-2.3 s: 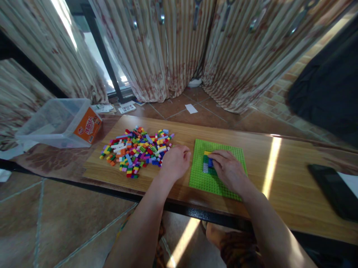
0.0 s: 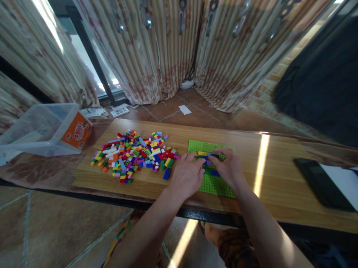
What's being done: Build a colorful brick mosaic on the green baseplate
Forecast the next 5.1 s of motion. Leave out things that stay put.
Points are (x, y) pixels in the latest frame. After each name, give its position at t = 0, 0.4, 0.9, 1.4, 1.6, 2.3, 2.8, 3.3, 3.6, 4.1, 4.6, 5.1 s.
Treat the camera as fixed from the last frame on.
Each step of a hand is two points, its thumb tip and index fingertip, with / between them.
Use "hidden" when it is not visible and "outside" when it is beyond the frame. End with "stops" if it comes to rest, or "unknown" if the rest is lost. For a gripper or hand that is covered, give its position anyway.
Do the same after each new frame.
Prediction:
long yellow brick: hidden hidden hidden hidden hidden hidden hidden (174, 153) (191, 161) (211, 166) stops
left hand: (202, 170)/(205, 162) (203, 172)/(204, 164) (202, 171)/(204, 166) (203, 174)/(204, 166) (202, 169)/(203, 162) (163, 161)/(166, 154) (164, 163)/(168, 158) (172, 155)/(173, 152) (188, 161)/(191, 157) (202, 163)/(207, 159) (201, 162)/(205, 160) (206, 165)/(209, 161)

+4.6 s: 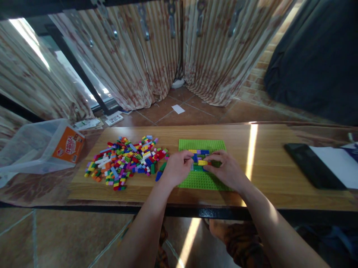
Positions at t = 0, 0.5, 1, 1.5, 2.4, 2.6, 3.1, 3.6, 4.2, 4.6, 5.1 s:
left hand: (192, 161)/(196, 158) (196, 163)/(200, 159) (199, 163)/(202, 162) (199, 162)/(201, 163) (194, 159)/(198, 162) (181, 151)/(186, 152) (155, 143)/(161, 140) (140, 148)/(145, 141) (134, 145)/(140, 143) (135, 145)/(141, 146) (141, 145)/(146, 145)
right hand: (204, 166)/(203, 162) (206, 162)/(204, 162) (207, 162)/(205, 162) (207, 161)/(207, 163) (207, 161)/(207, 163) (211, 156)/(209, 157) (211, 149)/(209, 151) (172, 171)/(166, 170) (161, 174)/(158, 172) (156, 183)/(156, 176) (156, 185)/(155, 177)

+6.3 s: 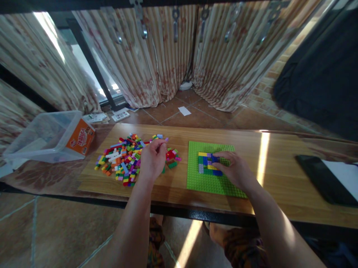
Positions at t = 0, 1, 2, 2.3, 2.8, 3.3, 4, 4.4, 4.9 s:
left hand: (165, 145)/(168, 144) (166, 146)/(169, 146) (167, 147)/(170, 147) (160, 145)/(164, 145) (153, 143)/(156, 143) (164, 147)/(167, 149) (214, 170)/(215, 165) (215, 171)/(221, 167) (215, 173)/(219, 168)
right hand: (212, 163)/(212, 158) (214, 162)/(213, 159) (214, 162)/(212, 156) (213, 163)/(212, 159) (210, 162)/(213, 159) (220, 158)/(216, 159) (223, 161)/(214, 160) stops

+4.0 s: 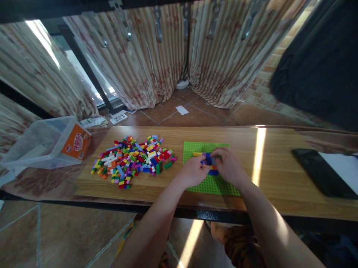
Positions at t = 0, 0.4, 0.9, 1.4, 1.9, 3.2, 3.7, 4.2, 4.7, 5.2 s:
green baseplate: (209, 167) (209, 167) (209, 167) (209, 167) (216, 172) (219, 175) stops
wide blue brick: (209, 159) (213, 162) (212, 162) (213, 162) (215, 164) (217, 167) (217, 167) (185, 172) (177, 172) (170, 172)
dark green brick: (168, 165) (168, 165) (168, 165) (168, 165) (168, 165) (168, 165) (168, 165) (168, 165) (168, 166) (203, 154)
left hand: (209, 168)/(211, 163) (210, 170)/(216, 165) (210, 171)/(215, 167) (211, 172)/(216, 169) (213, 172)/(217, 164) (213, 173)/(219, 171) (212, 173)/(220, 170) (164, 145)/(167, 141) (154, 151)/(158, 148) (168, 151)/(171, 147)
right hand: (218, 159)/(210, 158) (219, 159)/(211, 158) (219, 160)/(212, 160) (221, 160)/(213, 159) (222, 160)/(214, 161) (224, 162)/(215, 163) (221, 164)/(216, 164) (187, 170)/(184, 170) (165, 169)/(162, 164) (199, 156)/(199, 152)

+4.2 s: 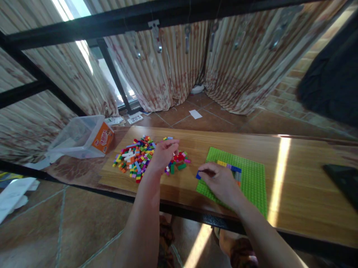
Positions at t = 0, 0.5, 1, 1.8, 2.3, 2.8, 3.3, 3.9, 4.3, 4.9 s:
green baseplate: (234, 180) (234, 180) (234, 180) (236, 182) (231, 178) (227, 174) stops
wide blue brick: (199, 175) (191, 174) (184, 173) stops
dark green brick: (182, 167) (181, 167) (219, 158) (234, 173) (229, 168) stops
left hand: (181, 146)/(183, 142) (171, 151)/(174, 149) (184, 153)/(187, 149) (226, 183)/(231, 159) (224, 183)/(225, 157) (226, 183)/(225, 167) (227, 184)/(226, 168) (226, 182)/(227, 169) (228, 183)/(226, 169) (232, 183)/(226, 168)
right hand: (201, 173)/(199, 173) (179, 170)/(176, 165) (214, 160)/(214, 156) (233, 178)/(227, 169) (235, 171)/(230, 169) (233, 167)/(230, 170) stops

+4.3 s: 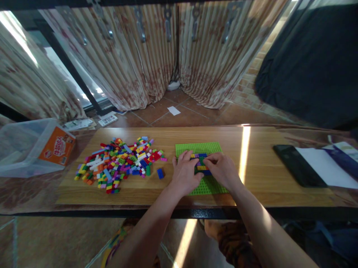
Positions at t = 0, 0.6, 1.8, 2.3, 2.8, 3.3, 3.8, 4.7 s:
left hand: (202, 175)/(200, 162) (206, 175)/(201, 162) (205, 174)/(204, 162) (205, 173)/(204, 162) (208, 175)/(204, 163) (186, 162)/(186, 156) (157, 159)/(156, 159) (157, 156)/(160, 153)
right hand: (205, 159)/(203, 162) (205, 160)/(203, 162) (206, 160)/(203, 160) (206, 160)/(203, 161) (205, 161)/(203, 161) (204, 157)/(204, 158) (173, 177)/(172, 177) (166, 184)/(163, 189)

